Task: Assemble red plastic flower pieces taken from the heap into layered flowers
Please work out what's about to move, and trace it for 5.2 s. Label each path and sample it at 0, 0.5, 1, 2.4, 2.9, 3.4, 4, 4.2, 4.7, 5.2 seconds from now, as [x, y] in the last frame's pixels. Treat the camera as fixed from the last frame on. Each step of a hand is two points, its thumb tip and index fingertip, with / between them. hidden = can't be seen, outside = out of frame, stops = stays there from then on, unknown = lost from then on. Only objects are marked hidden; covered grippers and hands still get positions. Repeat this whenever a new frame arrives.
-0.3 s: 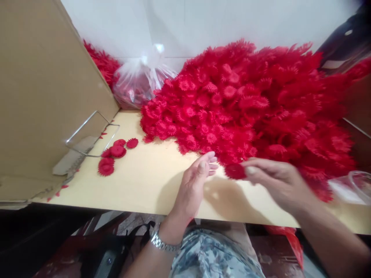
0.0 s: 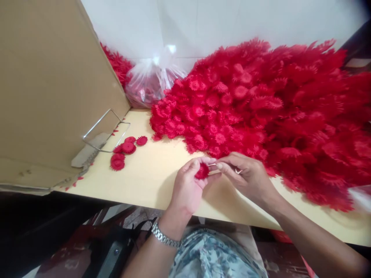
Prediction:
stack of red flower pieces: [201, 171] hidden hidden hidden hidden hidden [189, 162] [190, 165] [195, 172] [202, 170]
left hand: [201, 159]/[210, 161] [180, 146]/[188, 172] [179, 141]/[189, 127] [179, 129]/[193, 114] [189, 133]/[206, 120] [198, 137]/[214, 125] [177, 146]/[190, 156] [169, 147]/[185, 172] [169, 146]/[190, 142] [205, 166]/[208, 162]
right hand: [218, 165]/[214, 168] [217, 168]/[212, 171] [193, 164]/[185, 138] [201, 140]/[195, 118] [205, 127]/[204, 113] [212, 118]/[211, 101] [197, 167]/[193, 155] [195, 176]/[187, 166] [195, 172]/[190, 162] [210, 162]/[211, 174]

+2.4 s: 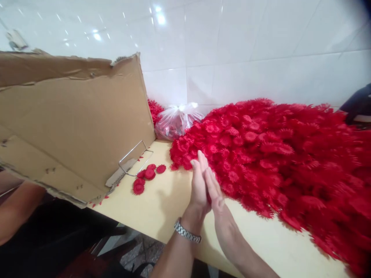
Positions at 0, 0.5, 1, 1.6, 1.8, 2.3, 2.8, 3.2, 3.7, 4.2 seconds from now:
stack of red flower pieces: hidden hidden hidden [203, 195] [205, 198] [209, 207] [217, 206] [215, 213] [221, 223] [223, 213]
left hand: [198, 165]/[210, 152] [207, 169]/[221, 159] [214, 174]/[228, 164] [195, 178]/[206, 189] [189, 178]/[201, 205] [188, 178]/[206, 175] [220, 202]/[223, 198] [219, 206]/[219, 215] [216, 204]/[223, 226] [228, 207]/[230, 213]
right hand: [217, 178]/[212, 157] [220, 166]/[219, 152] [226, 160]/[225, 144] [212, 201]/[209, 189] [210, 210]/[203, 199] [211, 206]/[205, 195] [224, 198]/[226, 211] [229, 207]/[225, 208] [224, 216]/[223, 221] [229, 198]/[229, 205]

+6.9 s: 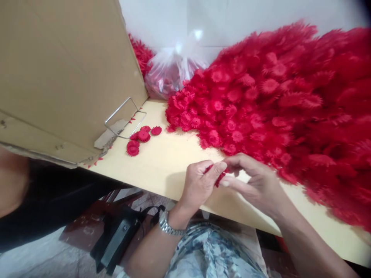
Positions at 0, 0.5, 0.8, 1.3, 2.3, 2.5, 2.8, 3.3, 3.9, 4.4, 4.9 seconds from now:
stack of red flower pieces: [217, 175] [222, 180] [211, 175] [223, 188] [131, 143] [132, 141] [142, 160] [153, 164] [216, 180] [213, 182] [212, 184]
stack of red flower pieces: [156, 130] [156, 130] [156, 130] [156, 130] [152, 132] [158, 136] [168, 142] [184, 152] stops
stack of red flower pieces: [143, 135] [143, 135] [143, 135] [143, 135] [143, 135] [147, 144] [152, 158] [167, 162] stops
stack of red flower pieces: [135, 137] [135, 137] [135, 137] [135, 137] [141, 143] [142, 145] [144, 147] [158, 147] stops
left hand: [226, 163]/[218, 182] [227, 176]/[228, 183] [218, 168]/[217, 174] [227, 172]/[226, 187] [131, 139]/[137, 139] [133, 140]/[140, 138] [144, 155]/[150, 155] [152, 158]/[158, 157] [216, 170]/[212, 188] [223, 175]/[223, 179] [219, 168]/[215, 183]
right hand: [222, 176]/[222, 170] [241, 149]/[237, 159] [252, 141]/[248, 128] [221, 176]/[226, 183] [154, 137]/[150, 134] unknown

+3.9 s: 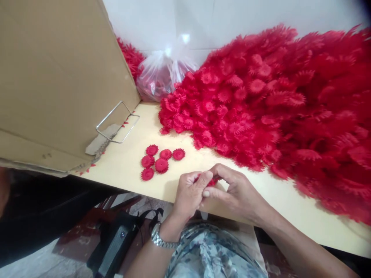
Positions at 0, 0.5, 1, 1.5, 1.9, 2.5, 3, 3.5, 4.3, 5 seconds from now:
stack of red flower pieces: [209, 181] [207, 183] [205, 184] [205, 181] [192, 181] [203, 182] [201, 178] [207, 183] [211, 182] [204, 175]
left hand: [209, 171]/[206, 189] [216, 175]/[216, 179] [211, 169]/[208, 183] [211, 177]/[211, 180] [197, 170]/[196, 184] [209, 175]/[210, 180] [207, 170]/[207, 184] [213, 178]/[215, 184] [210, 175]/[219, 181] [207, 170]/[211, 172]
right hand: [204, 186]/[207, 184] [244, 136]/[237, 133] [212, 176]/[211, 168] [226, 151]/[223, 156] [218, 156]/[217, 144] [228, 140]/[226, 146] [201, 184]/[204, 176] [229, 147]/[224, 153] [211, 173]/[208, 180] [218, 160]/[215, 150]

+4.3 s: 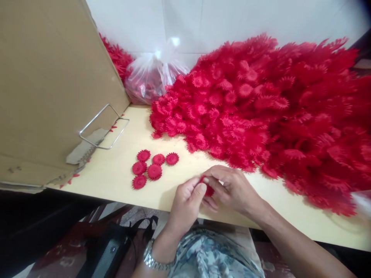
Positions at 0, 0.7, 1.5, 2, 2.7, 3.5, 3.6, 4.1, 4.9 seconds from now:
stack of red flower pieces: [207, 188] [200, 180] [199, 184] [205, 186] [201, 182] [203, 184] [203, 185] [205, 184] [201, 187]
red plastic flower piece: hidden hidden hidden hidden hidden hidden hidden [209, 162] [209, 171]
left hand: [206, 181]/[215, 185] [203, 175]/[206, 177] [203, 180]/[206, 181] [208, 183]/[215, 188] [203, 181]/[209, 185] [206, 183]/[215, 185] [210, 186]/[217, 183] [206, 182]/[214, 182] [209, 176]/[207, 166]
right hand: [207, 178]/[204, 186] [213, 164]/[210, 154] [231, 134]/[231, 123] [207, 177]/[206, 185] [202, 180]/[201, 179] [202, 187]/[201, 187] [205, 183]/[203, 187] [216, 163]/[209, 168] [212, 169]/[215, 178]

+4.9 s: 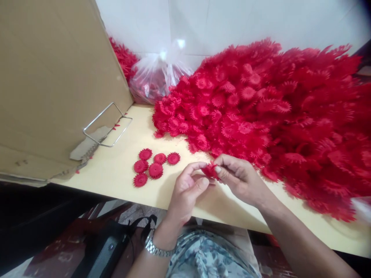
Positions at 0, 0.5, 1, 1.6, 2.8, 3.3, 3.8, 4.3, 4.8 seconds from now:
stack of red flower pieces: [202, 187] [199, 188] [193, 180] [201, 183] [195, 178] [198, 191] [196, 177] [199, 189] [198, 184]
red plastic flower piece: [211, 171] [208, 202] hidden hidden hidden hidden hidden hidden hidden
left hand: [210, 176]/[209, 166] [198, 171]/[192, 165] [191, 162]/[194, 158] [203, 179]/[204, 178] [199, 172]/[197, 177] [202, 172]/[200, 187] [201, 174]/[201, 176] [204, 174]/[202, 188] [200, 178]/[202, 181]
right hand: [214, 169]/[217, 178] [214, 202]/[212, 212] [245, 131]/[241, 121] [211, 179]/[208, 177] [252, 118]/[248, 110] [197, 182]/[203, 185] [254, 118]/[243, 110] [197, 185]/[203, 187] [241, 124]/[234, 122]

